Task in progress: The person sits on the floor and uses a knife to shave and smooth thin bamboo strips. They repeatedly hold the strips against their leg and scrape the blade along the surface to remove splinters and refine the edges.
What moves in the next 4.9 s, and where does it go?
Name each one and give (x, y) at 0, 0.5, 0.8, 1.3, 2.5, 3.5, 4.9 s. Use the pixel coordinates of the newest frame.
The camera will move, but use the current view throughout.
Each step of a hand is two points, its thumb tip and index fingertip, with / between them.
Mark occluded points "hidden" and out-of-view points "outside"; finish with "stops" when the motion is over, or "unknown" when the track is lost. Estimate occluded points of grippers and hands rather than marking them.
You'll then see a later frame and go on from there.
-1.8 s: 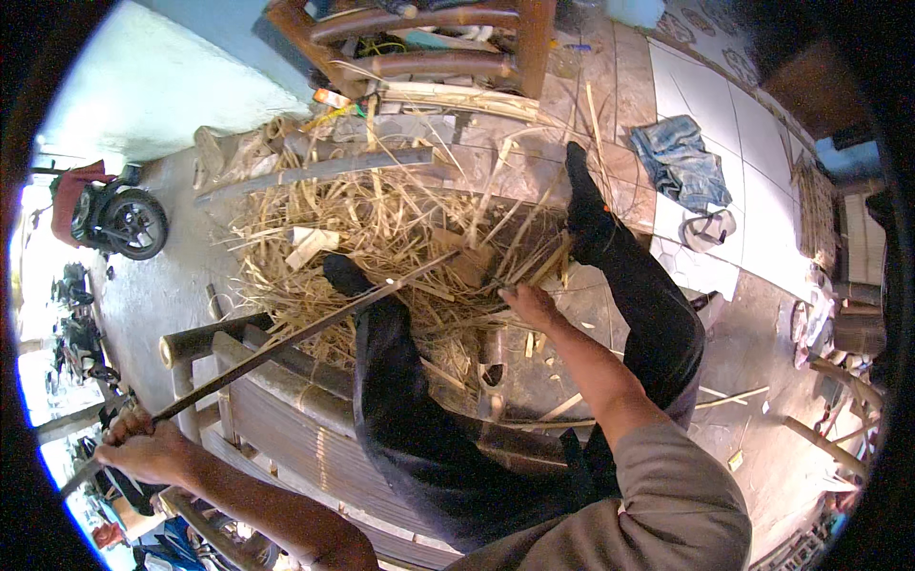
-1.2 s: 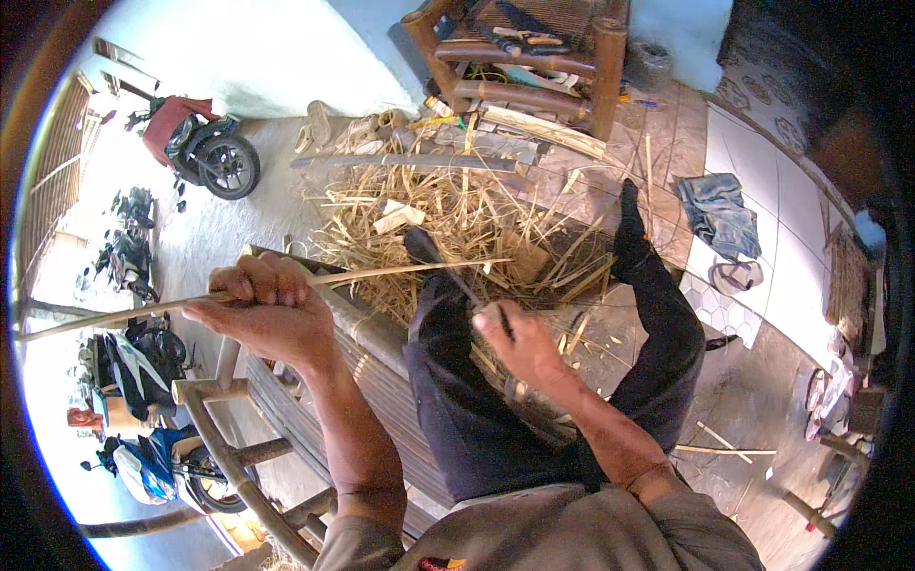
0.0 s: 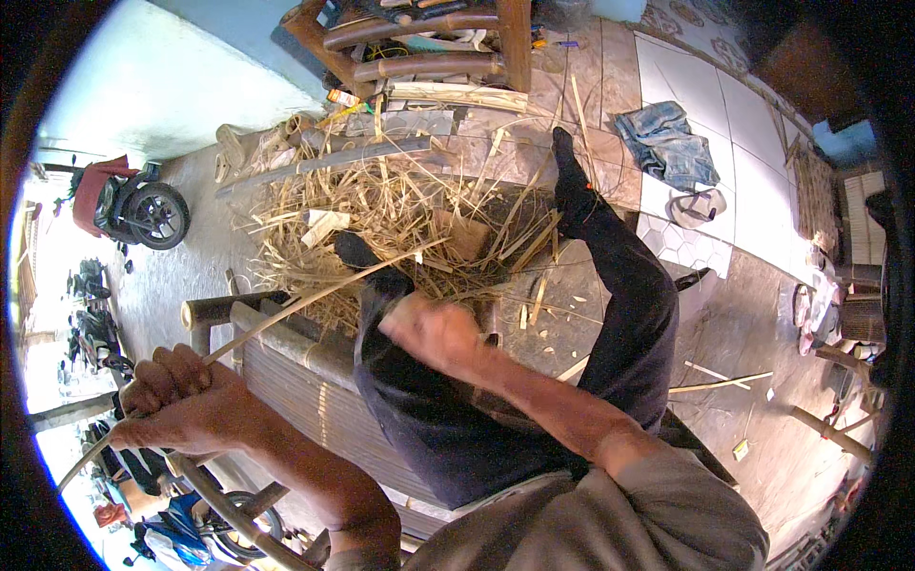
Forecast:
thin bamboo strip: (265, 325) (273, 305) (275, 310) (274, 312) (217, 392) (212, 380) (228, 346)
long-bladed knife: (375, 304) (424, 278) (425, 267) (441, 266) (270, 350) (274, 343) (385, 293)
left hand: (112, 442)/(161, 404) (103, 417)/(143, 397) (107, 418)/(135, 396) (109, 412)/(141, 397) (114, 458)/(171, 432) (105, 406)/(170, 391) (168, 355)/(199, 331)
right hand: (395, 323)/(414, 311) (433, 286)/(457, 293) (439, 281)/(459, 279) (465, 282)/(480, 276) (332, 396)/(348, 367) (339, 394)/(361, 369) (409, 320)/(424, 315)

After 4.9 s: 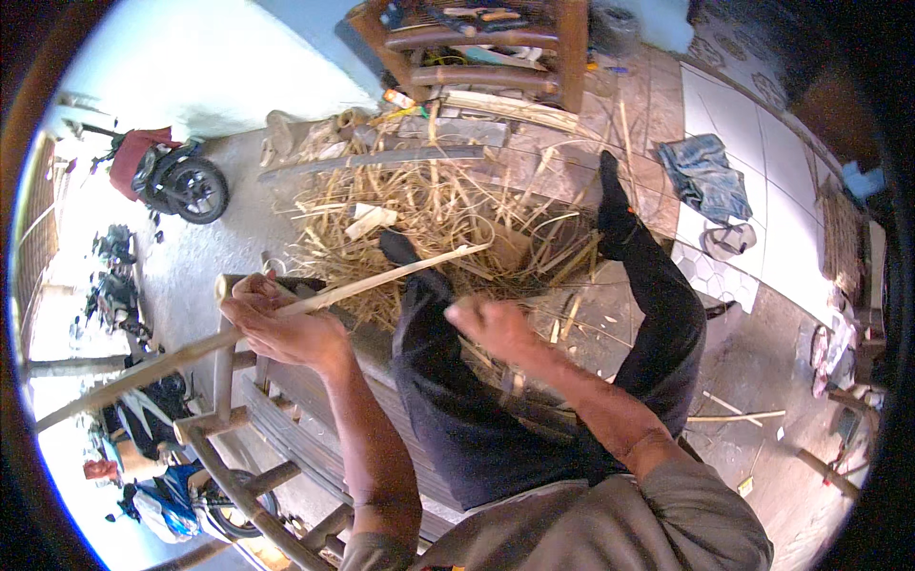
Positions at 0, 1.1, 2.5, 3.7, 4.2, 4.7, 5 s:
thin bamboo strip: (279, 314) (333, 292) (344, 286) (344, 271) stops
long-bladed knife: (432, 288) (412, 292) (492, 278) (485, 275) (499, 281) (444, 290) (470, 286)
left hand: (214, 313)/(250, 295) (211, 322)/(233, 290) (192, 317)/(224, 300) (189, 301)/(230, 303) (192, 303)/(233, 294) stops
right hand: (453, 317)/(466, 315) (445, 308)/(452, 302) (508, 288)/(526, 296) (499, 287)/(512, 290) (511, 292)/(527, 303) (475, 302)/(493, 300) (482, 291)/(499, 284)

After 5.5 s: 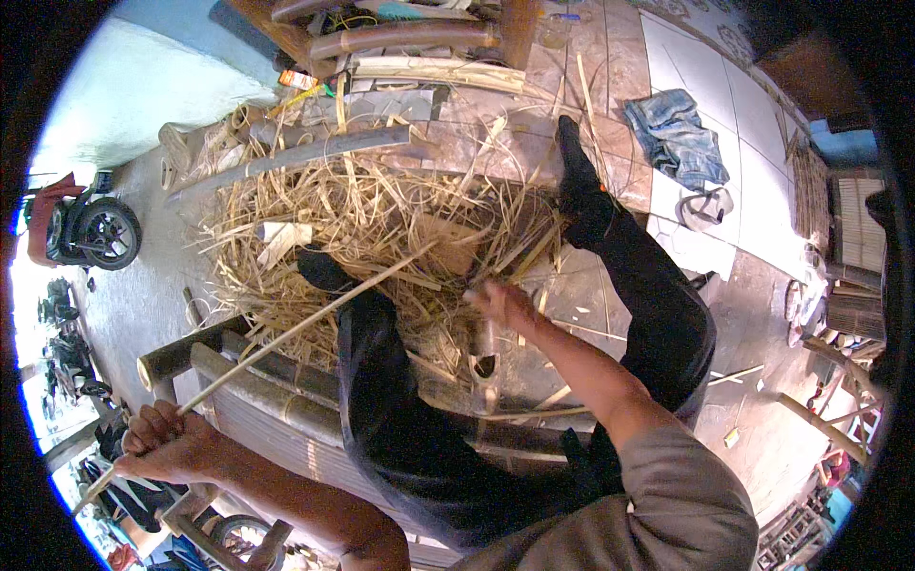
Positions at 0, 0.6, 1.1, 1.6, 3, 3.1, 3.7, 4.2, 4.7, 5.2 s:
thin bamboo strip: (257, 355) (254, 359) (258, 360) (256, 364) (234, 457) (237, 467) (260, 437) (297, 405) (312, 437) (304, 453)
long-bladed knife: (455, 287) (355, 343) (377, 313) (391, 297) (447, 273) (445, 279) (434, 383) stops
left hand: (112, 472)/(143, 446) (120, 473)/(154, 436) (128, 457)/(159, 436) (135, 460)/(161, 434) (167, 556)/(177, 549) (174, 560)/(183, 553) (275, 500)/(279, 472) (353, 451)/(354, 430) (287, 439)/(293, 418) (267, 461)/(281, 448)
right hand: (468, 300)/(484, 292) (377, 365)/(397, 347) (405, 333)/(430, 315) (419, 332)/(442, 318) (466, 302)/(481, 273) (462, 308)/(476, 272) (497, 404)/(519, 378) (542, 386)/(567, 363) (582, 401)/(596, 388) (604, 400)/(613, 375)

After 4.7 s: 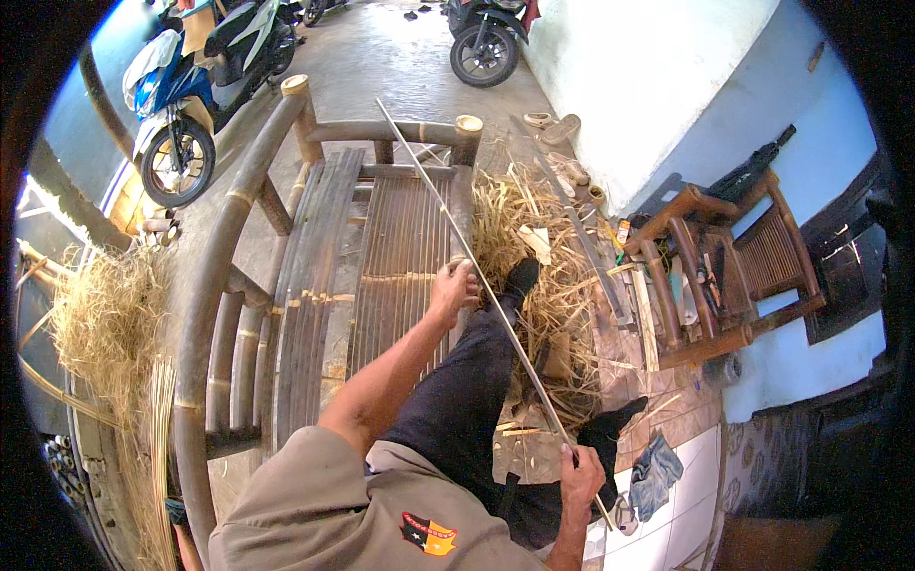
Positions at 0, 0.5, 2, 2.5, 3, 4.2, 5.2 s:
thin bamboo strip: (486, 285) (484, 281) (489, 288) (477, 264) (761, 286) (391, 266) (361, 313)
left hand: (469, 263)/(468, 265) (466, 246)/(470, 258) (434, 214)/(441, 221) (422, 166)/(437, 179) (512, 288)/(509, 308) (345, 424)/(347, 442) (354, 485)/(357, 493)
right hand: (568, 449)/(575, 454) (564, 466)/(578, 463) (575, 490)/(582, 499) (575, 494)/(579, 498) (699, 386)/(671, 399) (400, 253)/(390, 265) (356, 344)/(353, 356)

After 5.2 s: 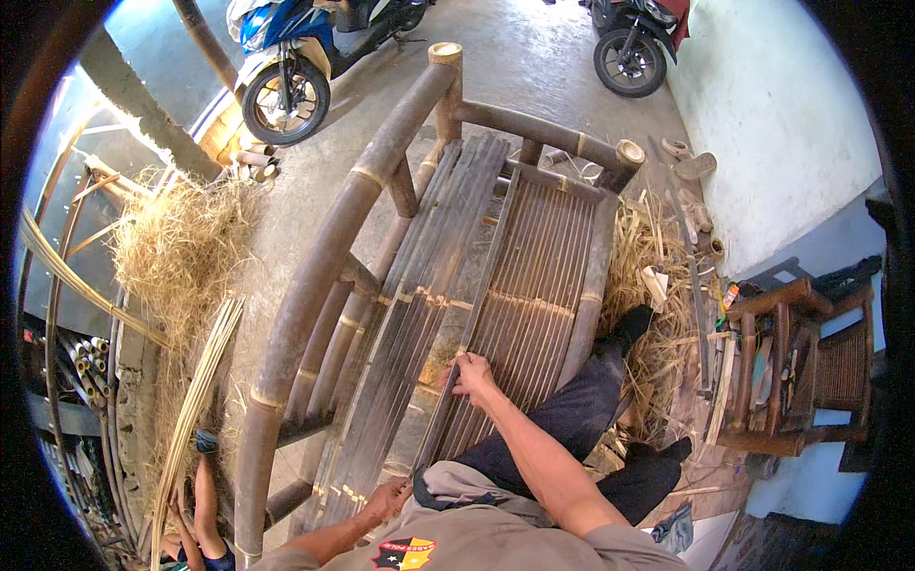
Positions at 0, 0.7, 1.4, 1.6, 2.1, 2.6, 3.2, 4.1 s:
thin bamboo strip: (472, 321) (470, 326) (453, 364) (444, 389) (452, 393) (454, 394) (451, 371) (475, 308)
left hand: (413, 485)/(411, 491) (411, 493)/(412, 499) (409, 480)/(403, 482) (399, 519)/(387, 515) (410, 510)/(403, 510) (412, 510)/(406, 517) (410, 491)/(394, 478) (464, 327)/(460, 316)
right hand: (459, 352)/(452, 362) (459, 360)/(452, 372) (443, 372)/(443, 379) (445, 364)/(446, 377) (458, 358)/(462, 372) (461, 360)/(463, 373) (488, 365)/(487, 372) (507, 375)/(501, 381)

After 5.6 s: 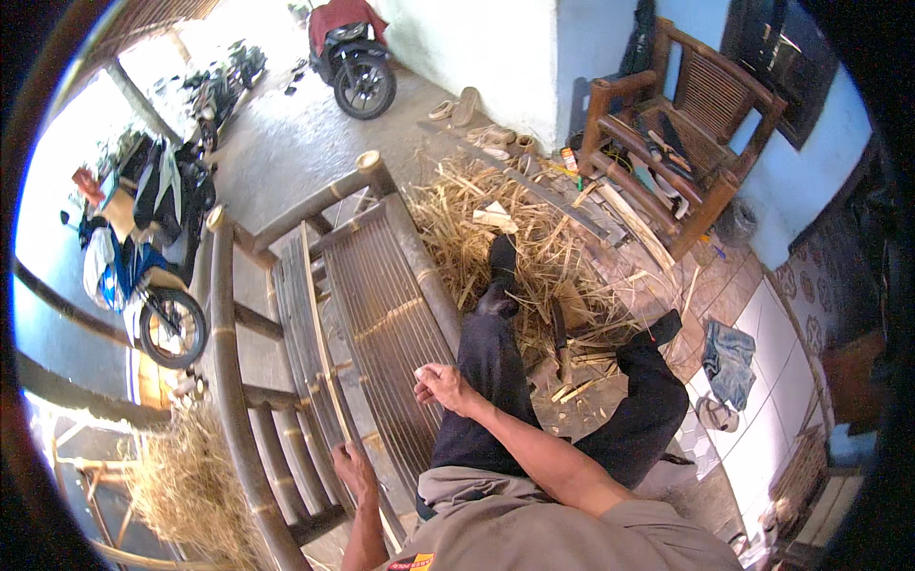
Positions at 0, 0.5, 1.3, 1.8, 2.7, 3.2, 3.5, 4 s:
thin bamboo strip: (327, 374) (377, 284) (500, 243) (474, 263) (514, 259) (520, 265) (536, 267) (564, 276)
left hand: (348, 444)/(349, 445) (367, 371)/(369, 371) (421, 338)/(437, 331) (393, 324)/(410, 314) (435, 295)/(431, 295) (441, 294)/(444, 291) (477, 293)/(487, 293) (515, 289)/(521, 281)
right hand: (420, 371)/(417, 382) (409, 362)/(408, 376) (500, 243)/(476, 254) (553, 362)/(567, 363) (549, 232)/(544, 236) (579, 220)/(575, 225) (597, 207)/(591, 209) (614, 202)/(610, 206)

